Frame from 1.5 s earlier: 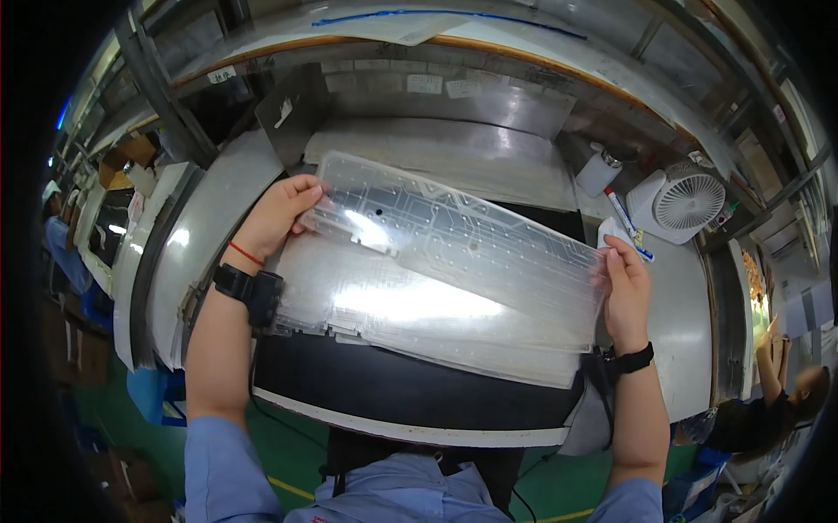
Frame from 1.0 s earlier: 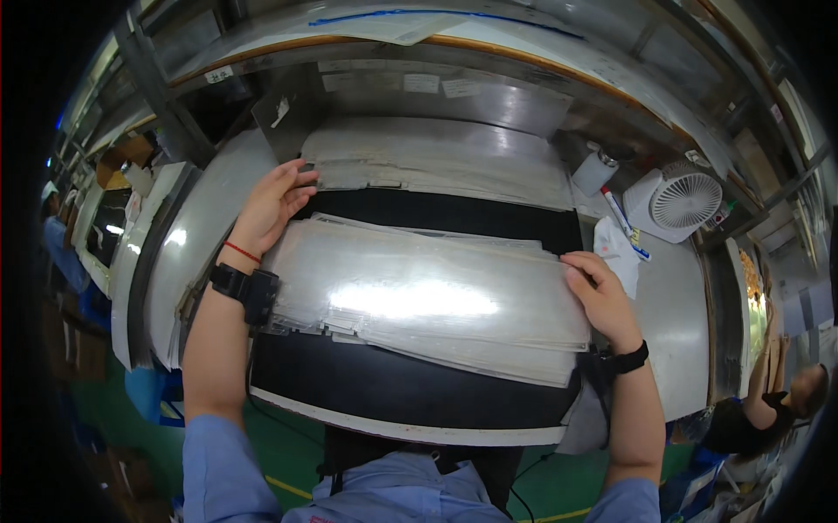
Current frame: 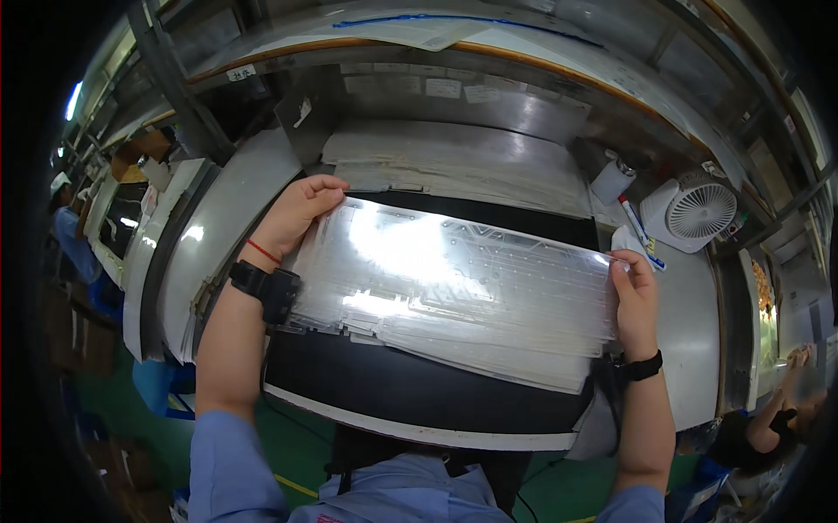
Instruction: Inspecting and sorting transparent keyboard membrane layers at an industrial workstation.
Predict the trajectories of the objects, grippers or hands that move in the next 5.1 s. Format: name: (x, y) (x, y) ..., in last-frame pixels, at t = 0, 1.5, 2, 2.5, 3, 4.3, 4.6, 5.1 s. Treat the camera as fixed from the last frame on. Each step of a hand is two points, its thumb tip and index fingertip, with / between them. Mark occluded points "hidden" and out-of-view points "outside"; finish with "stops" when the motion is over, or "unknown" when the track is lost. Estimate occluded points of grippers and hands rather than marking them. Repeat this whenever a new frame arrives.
transparent keyboard membrane sheet: (461, 267) (464, 166) (464, 166) (464, 166) hidden hidden hidden hidden
transparent keyboard membrane sheet: hidden (457, 290) (478, 251) (465, 247) (439, 185) (458, 266) (458, 260) (458, 259)
left hand: (338, 190)/(345, 187) (313, 168)/(328, 164) (334, 183)/(350, 188) (333, 179)/(343, 180) (311, 167)/(324, 168) (323, 183)/(339, 179) (327, 188)/(334, 186) (327, 188)/(333, 186)
right hand: (615, 263)/(612, 253) (601, 268)/(595, 262) (627, 260)/(617, 256) (640, 254)/(616, 246) (629, 256)/(610, 246) (604, 271)/(597, 255) (610, 270)/(602, 253) (603, 283)/(601, 256)

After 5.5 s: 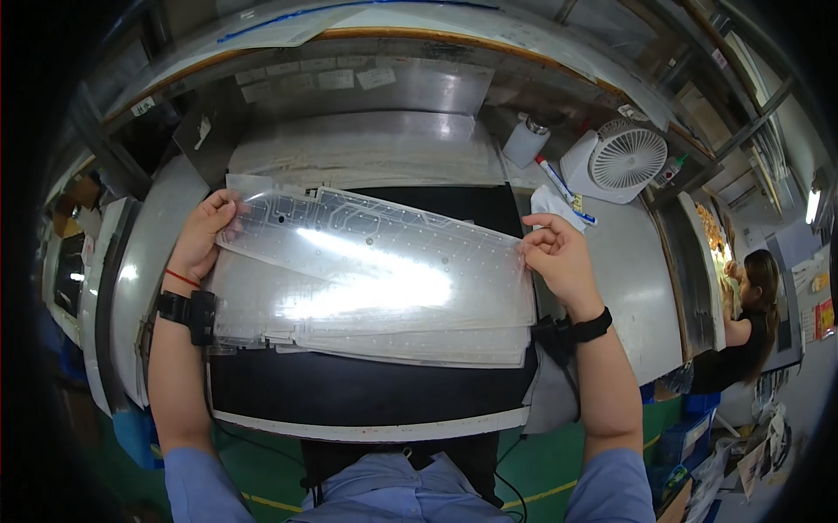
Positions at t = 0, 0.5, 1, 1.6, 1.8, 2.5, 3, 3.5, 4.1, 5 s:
transparent keyboard membrane sheet: (372, 248) (371, 247) (372, 246) (373, 228) (375, 199) (371, 202) (363, 146) stops
transparent keyboard membrane sheet: hidden hidden hidden hidden hidden hidden (367, 281) (377, 275) (380, 225) (378, 214)
left hand: (232, 203)/(239, 199) (233, 203)/(239, 199) (232, 203)/(239, 198) (224, 196)/(231, 189) (214, 193)/(219, 187) (227, 190)/(243, 186) (217, 185)/(234, 179) (225, 188)/(243, 185) (239, 198)/(246, 203) (229, 196)/(237, 189)
right hand: (523, 249)/(523, 223) (523, 248)/(523, 221) (525, 244)/(524, 221) (554, 217)/(548, 199) (561, 216)/(554, 199) (534, 226)/(528, 214) (523, 240)/(518, 229) (546, 220)/(537, 216) (553, 214)/(538, 206) (549, 221)/(538, 218)

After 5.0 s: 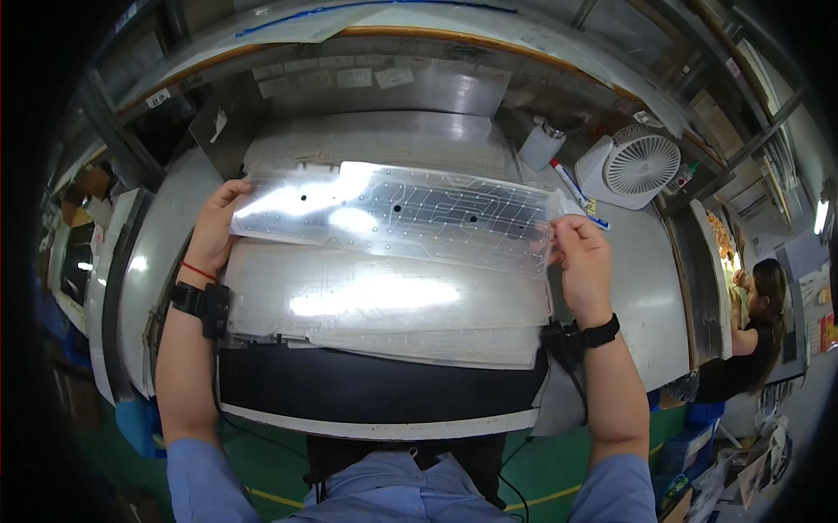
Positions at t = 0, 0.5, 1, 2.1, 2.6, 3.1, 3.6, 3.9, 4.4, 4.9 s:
right hand: (564, 225)/(553, 222) (550, 232)/(547, 213) (542, 243)/(545, 229) (540, 244)/(544, 228) (549, 244)/(547, 222) (551, 242)/(548, 220) (554, 240)/(553, 216) (548, 231)/(544, 218) (560, 224)/(552, 228) (551, 233)/(559, 198)

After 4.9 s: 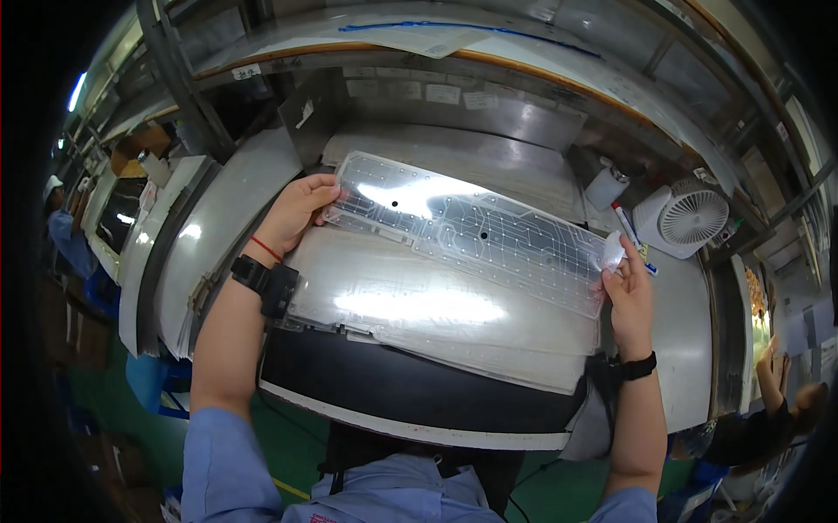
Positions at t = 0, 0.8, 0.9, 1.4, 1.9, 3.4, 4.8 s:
transparent keyboard membrane sheet: (477, 231) (458, 166) stops
transparent keyboard membrane sheet: hidden (442, 291) (444, 289) (465, 268) (473, 230) (477, 236) (478, 245)
left hand: (336, 187)/(343, 182) (316, 171)/(330, 169) (317, 172)/(331, 170) (330, 180)/(344, 190) (333, 184)/(342, 188) (332, 182)/(345, 186) (355, 265)/(366, 258)
right hand: (607, 272)/(618, 240) (579, 292)/(580, 272) (584, 287)/(585, 271) (610, 271)/(610, 258) (617, 263)/(609, 264) (617, 264)/(610, 261) (615, 265)/(610, 254)

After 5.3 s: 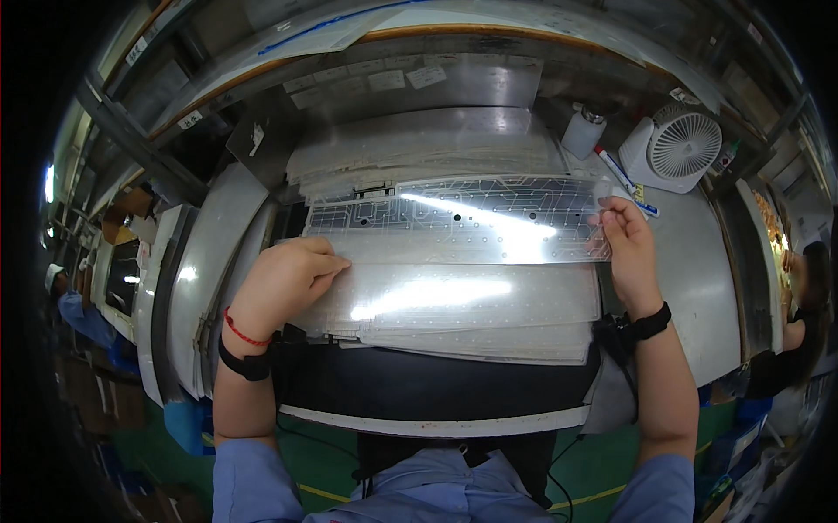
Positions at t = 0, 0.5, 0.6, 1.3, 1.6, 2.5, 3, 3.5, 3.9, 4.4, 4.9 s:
transparent keyboard membrane sheet: (456, 222) (456, 221) (455, 222) (455, 221) (456, 221) (456, 221) (458, 213) (445, 246) (444, 233) (420, 152) (420, 152)
left hand: (329, 274)/(340, 264) (328, 274)/(339, 265) (327, 274)/(339, 266) (344, 256)/(346, 240) (341, 263)/(338, 243) (348, 259)/(341, 235) (295, 201)/(306, 204) (288, 194)/(304, 197) (303, 203)/(312, 206) (279, 189)/(296, 181) (285, 189)/(303, 187)
right hand: (607, 214)/(598, 202) (608, 213)/(598, 202) (607, 213)/(597, 202) (606, 213)/(597, 202) (606, 213)/(597, 202) (607, 213)/(597, 202) (614, 212)/(606, 200) (617, 237)/(610, 230) (617, 213)/(608, 200) (585, 231)/(580, 215) (583, 239)/(581, 221)

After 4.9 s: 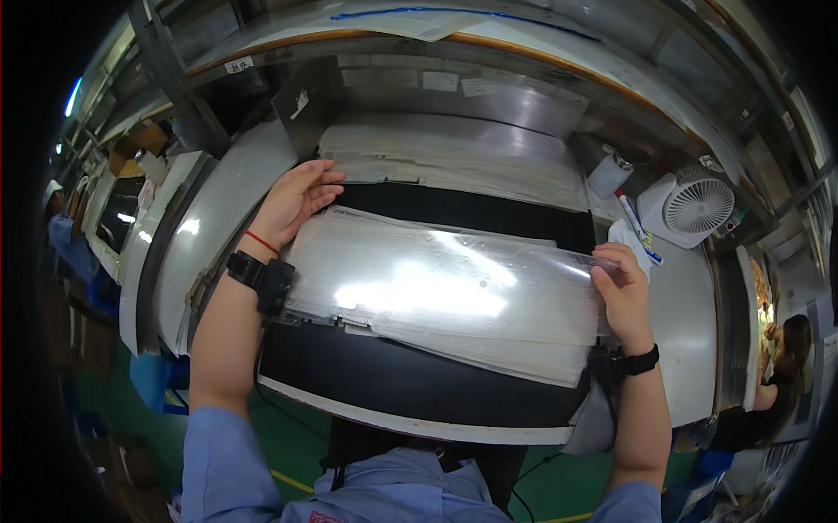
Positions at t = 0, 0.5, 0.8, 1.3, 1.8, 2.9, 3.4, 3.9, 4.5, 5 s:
transparent keyboard membrane sheet: (448, 277) (463, 259) (476, 271) (494, 281) (495, 281) (495, 281) (494, 282) (462, 273) (473, 249) (456, 162)
left hand: (317, 162)/(333, 165) (322, 175)/(344, 173) (405, 316)/(433, 297) (440, 356)/(467, 341) (439, 358)/(467, 341) (439, 356)/(465, 340) (438, 355)/(467, 339) (348, 202)/(367, 197) (333, 183)/(341, 185) (305, 157)/(320, 151)
right hand: (594, 273)/(596, 256) (603, 267)/(604, 250) (598, 270)/(608, 245) (524, 344)/(527, 315) (517, 356)/(521, 328) (520, 357)/(525, 329) (528, 351)/(540, 330) (639, 249)/(628, 240) (610, 261)/(612, 238) (577, 302)/(580, 264)

